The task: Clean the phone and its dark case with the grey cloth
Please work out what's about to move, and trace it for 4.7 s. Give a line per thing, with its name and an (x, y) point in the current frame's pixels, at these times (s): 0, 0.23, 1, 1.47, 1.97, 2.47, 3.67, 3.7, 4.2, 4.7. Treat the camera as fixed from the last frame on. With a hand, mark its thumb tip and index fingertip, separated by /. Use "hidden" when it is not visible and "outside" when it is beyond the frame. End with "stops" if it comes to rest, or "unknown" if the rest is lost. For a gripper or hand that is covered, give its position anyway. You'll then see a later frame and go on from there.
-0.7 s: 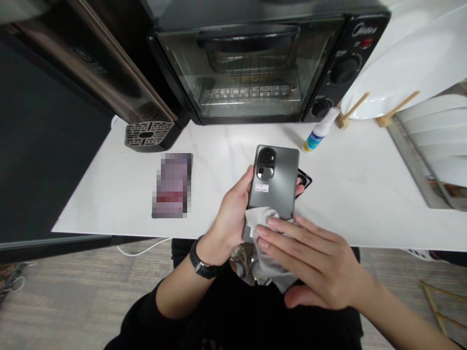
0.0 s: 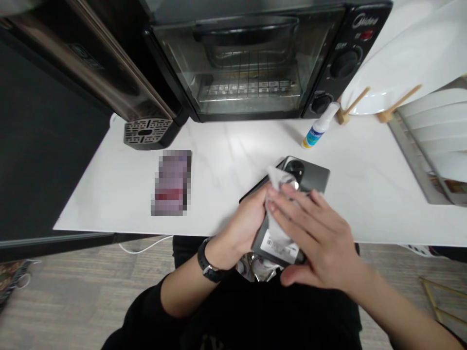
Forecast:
grey smartphone: (290, 211) (281, 197) (285, 201) (287, 203) (275, 225) (267, 200) (272, 199) stops
light grey cloth: (281, 209) (274, 243) (302, 191) (292, 199) (286, 224) (356, 178) (279, 201) (287, 186) (257, 219) (241, 238)
left hand: (276, 176)/(303, 180) (263, 169)/(304, 182) unknown
right hand: (283, 285)/(275, 208) (288, 315)/(264, 258) (290, 279)/(279, 207) (279, 270)/(286, 196) (293, 243)/(279, 230) (351, 188)/(344, 173) (291, 207)/(268, 189) (298, 199)/(275, 179) (273, 229)/(249, 214) (266, 246)/(238, 229)

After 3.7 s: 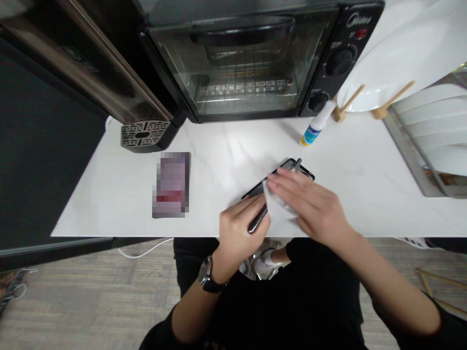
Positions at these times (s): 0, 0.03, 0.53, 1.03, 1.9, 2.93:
light grey cloth: (280, 199) (288, 184) (259, 217) (244, 237) (294, 165) (259, 212)
left hand: (267, 214)/(271, 212) (266, 213)/(273, 207) (264, 211)/(270, 200) unknown
right hand: (292, 204)/(269, 187) (298, 196)/(276, 178) (275, 227)/(251, 213) (269, 244)/(241, 228) (304, 193)/(290, 162) (284, 221)/(260, 200)

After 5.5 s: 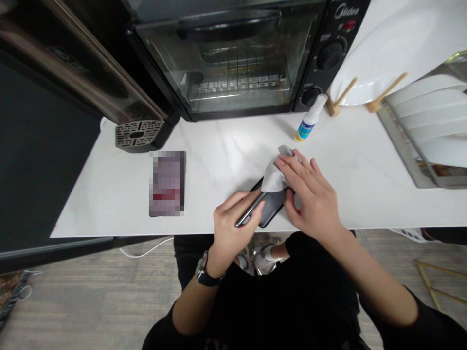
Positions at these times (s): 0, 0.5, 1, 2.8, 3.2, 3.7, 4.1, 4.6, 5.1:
grey smartphone: (263, 194) (265, 195) (270, 192) (273, 194) (266, 197) (266, 197) (271, 193) (265, 197) (265, 198)
light grey cloth: (277, 173) (279, 177) (253, 215) hidden (273, 171) (279, 165) (261, 187) (269, 182) (281, 165)
left hand: (259, 204)/(263, 201) (260, 205)/(266, 200) (258, 209)/(263, 211) (251, 208)/(254, 220) (262, 205)/(268, 195) (263, 205)/(270, 193) (252, 206)/(254, 220) (259, 205)/(265, 201) (262, 206)/(268, 194)
right hand: (292, 195)/(274, 165) (292, 196)/(273, 168) (263, 236)/(247, 198) (232, 225)/(222, 203) (276, 168)/(262, 160) (284, 159)/(268, 154) (237, 213)/(229, 197) (267, 176)/(256, 171) (286, 156)/(271, 155)

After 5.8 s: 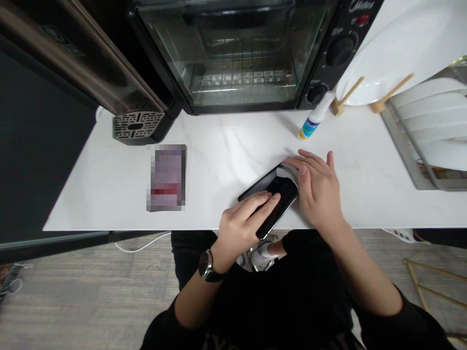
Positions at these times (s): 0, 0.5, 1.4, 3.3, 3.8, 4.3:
grey smartphone: (276, 201) (284, 191) (289, 204) hidden (283, 188) (281, 193)
light grey cloth: (288, 173) (268, 202) (313, 194) (261, 189) (294, 178) (290, 206)
left hand: (269, 213)/(280, 197) (262, 211)/(256, 217) (294, 205)/(302, 191) unknown
right hand: (304, 166)/(284, 162) (258, 226)/(242, 195) (326, 209)/(286, 185) (269, 184)/(265, 193) (333, 155)/(308, 186) (315, 184)/(300, 199)

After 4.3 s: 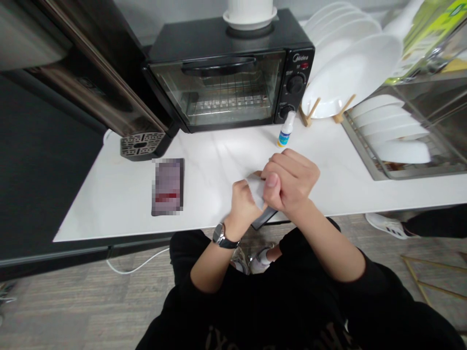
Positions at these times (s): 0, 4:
light grey cloth: (257, 190) (259, 176)
right hand: (267, 171)/(267, 186) (265, 145)/(254, 172)

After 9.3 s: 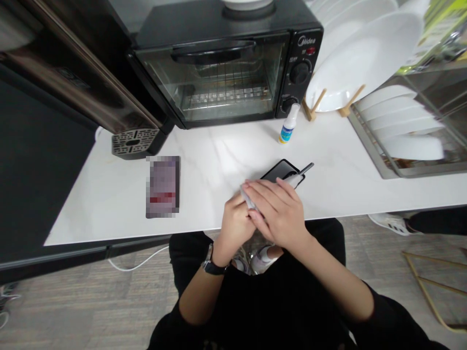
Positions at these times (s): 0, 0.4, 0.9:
light grey cloth: (266, 193) (283, 179) (289, 176)
left hand: (262, 202)/(262, 212) (269, 202)/(274, 194) (271, 201)/(275, 190)
right hand: (252, 207)/(242, 189) (283, 172)/(271, 164) (291, 163)/(277, 155)

